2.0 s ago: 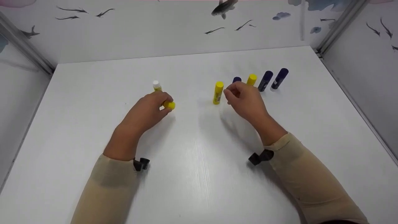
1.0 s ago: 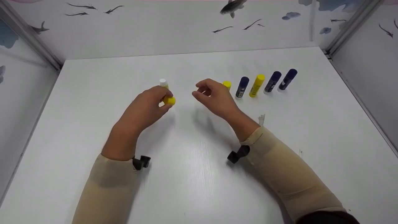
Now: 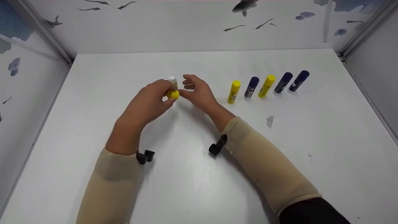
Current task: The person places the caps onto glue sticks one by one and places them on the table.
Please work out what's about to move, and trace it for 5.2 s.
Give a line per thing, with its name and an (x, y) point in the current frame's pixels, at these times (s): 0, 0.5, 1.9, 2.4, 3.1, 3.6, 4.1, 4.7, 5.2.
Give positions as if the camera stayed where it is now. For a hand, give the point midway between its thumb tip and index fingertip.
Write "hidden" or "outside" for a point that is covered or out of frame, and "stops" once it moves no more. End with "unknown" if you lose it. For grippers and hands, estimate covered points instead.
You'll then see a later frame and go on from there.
yellow glue stick cap: (173, 95) (172, 94) (171, 94) (171, 94) (172, 95) (176, 96) (179, 97) (183, 96) (187, 98)
yellow glue stick: (173, 84) (173, 84) (174, 86) (178, 89) (189, 96) (200, 103) (205, 102) stops
left hand: (178, 100) (177, 98) (176, 98) (176, 98) (177, 99) (180, 101) (183, 101) (188, 101) (191, 103)
right hand: (184, 85) (179, 85) (176, 87) (178, 88) (189, 95) (200, 102) (206, 101) stops

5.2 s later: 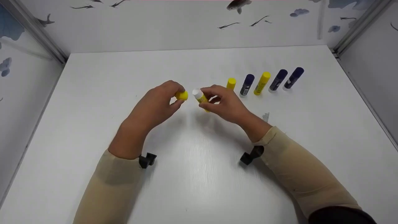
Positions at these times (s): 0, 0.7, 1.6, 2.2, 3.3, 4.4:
yellow glue stick cap: (182, 96) (185, 98) (189, 101) (191, 102) stops
left hand: (187, 101) (190, 103) (193, 106) (195, 108) stops

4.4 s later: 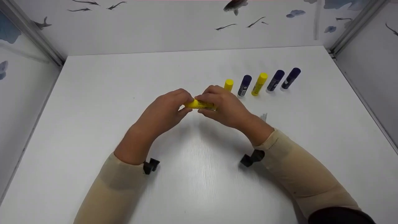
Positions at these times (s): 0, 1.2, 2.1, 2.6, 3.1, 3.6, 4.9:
yellow glue stick cap: (192, 104) (194, 99) (211, 86) (213, 89) stops
yellow glue stick: (205, 105) (206, 101) (213, 96) stops
right hand: (200, 107) (202, 103) (214, 95) (214, 98) (213, 99) (213, 99) (216, 102)

